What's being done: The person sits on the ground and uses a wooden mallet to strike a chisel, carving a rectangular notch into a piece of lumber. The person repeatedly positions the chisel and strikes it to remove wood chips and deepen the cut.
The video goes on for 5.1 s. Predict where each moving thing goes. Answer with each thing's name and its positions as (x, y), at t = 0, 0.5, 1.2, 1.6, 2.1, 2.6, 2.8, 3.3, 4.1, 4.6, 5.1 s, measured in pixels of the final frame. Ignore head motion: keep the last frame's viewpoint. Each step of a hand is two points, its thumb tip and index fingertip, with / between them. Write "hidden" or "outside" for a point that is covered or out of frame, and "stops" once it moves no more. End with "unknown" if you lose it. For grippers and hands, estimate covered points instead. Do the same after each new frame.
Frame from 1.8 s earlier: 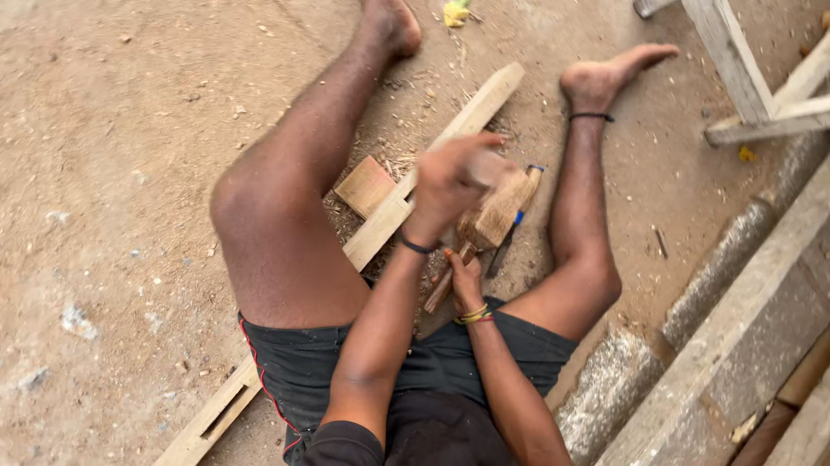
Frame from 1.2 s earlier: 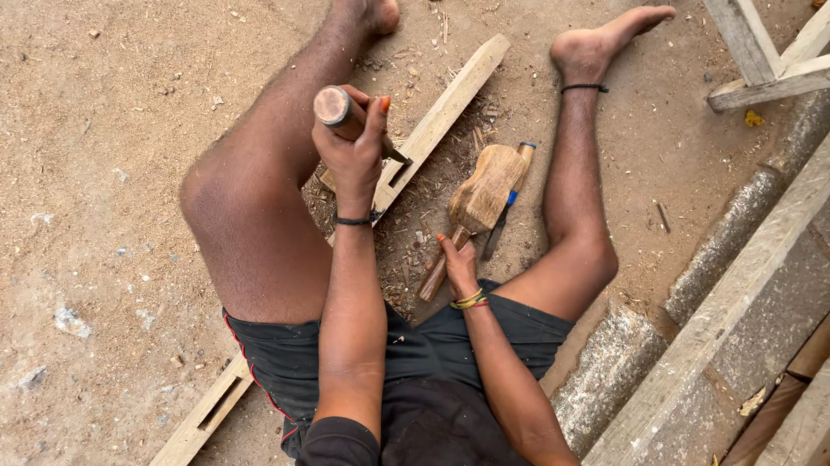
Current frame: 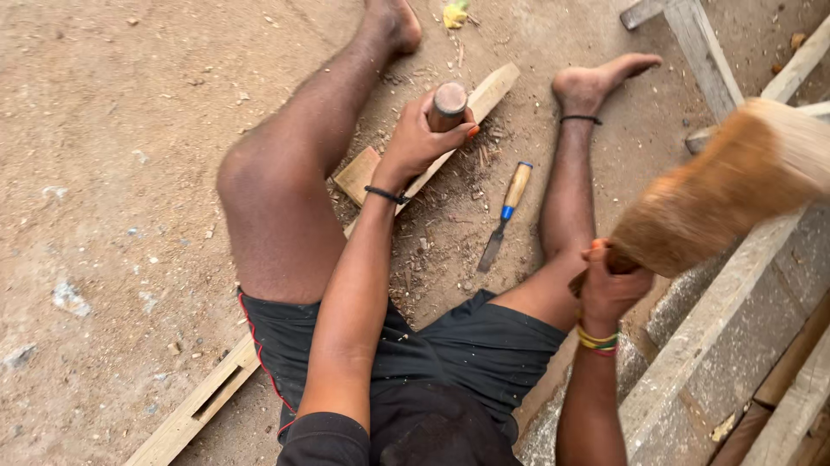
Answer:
wooden mallet: (713, 197) (747, 221) (583, 146) (730, 191) (723, 175) (592, 167) (647, 164) (690, 165) (617, 117) (667, 115) (686, 163)
large chisel with round brown handle: (445, 110) (475, 127) (475, 130) (481, 137) (484, 141) (476, 134) (485, 134) (467, 130) (467, 134) (463, 137) (468, 141)
left hand: (479, 132)/(466, 110) (497, 144)/(490, 118) (491, 161)/(490, 129) (492, 167)/(490, 138) (493, 173)/(486, 145) (490, 165)/(494, 137) (501, 162)/(498, 131) (490, 150)/(484, 121) (483, 159)/(484, 126) (478, 163)/(470, 141) (474, 171)/(462, 149)
right hand: (596, 241)/(617, 240) (647, 213)/(676, 218) (589, 214)/(619, 214) (633, 209)/(680, 202) (612, 204)/(646, 200) (567, 234)/(592, 225) (595, 229)/(610, 227) (618, 230)/(687, 231) (558, 210)/(593, 193) (582, 208)/(614, 198) (575, 215)/(597, 204)

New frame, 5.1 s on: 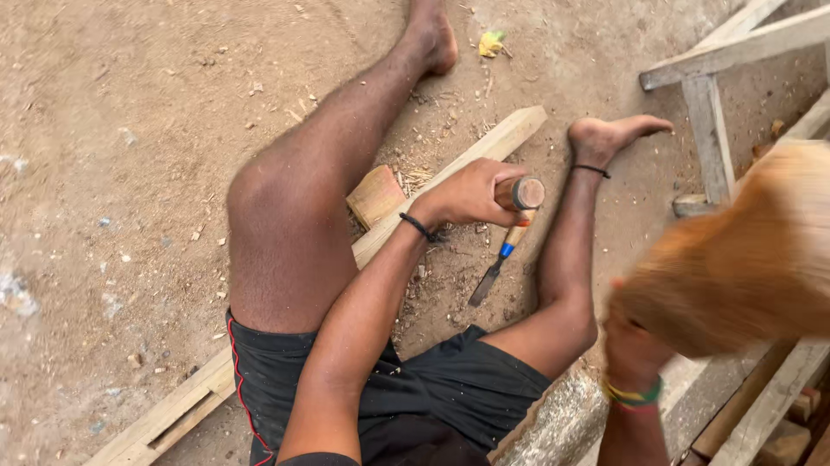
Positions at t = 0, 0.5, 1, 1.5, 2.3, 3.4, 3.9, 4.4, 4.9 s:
wooden mallet: (737, 261) (733, 255) (729, 246) (629, 247) (520, 256) (472, 231) (472, 232) (486, 227) (584, 227)
large chisel with round brown handle: (516, 194) (508, 195) (490, 190) (479, 199) (472, 212) (499, 184) (489, 196) (487, 221) (467, 198)
left hand: (518, 227)/(507, 200) (508, 225)/(510, 196) (498, 221)/(492, 199) (494, 224)/(488, 202) (485, 239)/(482, 218) (508, 215)/(511, 158) (517, 234)/(491, 178) (505, 238)/(498, 215) (496, 221)/(475, 208)
right hand: (612, 287)/(637, 280) (593, 276)/(633, 265) (596, 280)/(637, 278) (580, 305)/(632, 305) (513, 310)/(538, 305) (466, 286)/(469, 285) (464, 289)/(467, 287) (466, 288)/(469, 287) (524, 291)/(529, 298)

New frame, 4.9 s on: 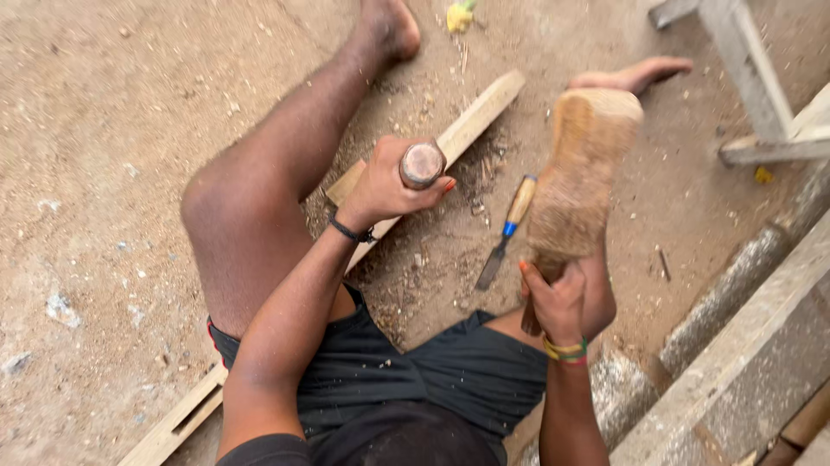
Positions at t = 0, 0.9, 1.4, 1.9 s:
wooden mallet: (578, 185) (743, 184) (732, 159) (674, 179)
large chisel with round brown handle: (420, 167) (449, 168) (458, 189) (441, 189)
left hand: (452, 185)/(432, 176) (470, 193)/(459, 176) (479, 216)/(466, 194) (468, 214)/(458, 193)
right hand: (521, 263)/(529, 270) (599, 267)/(616, 272) (627, 262)/(636, 263) (599, 272)/(621, 268)

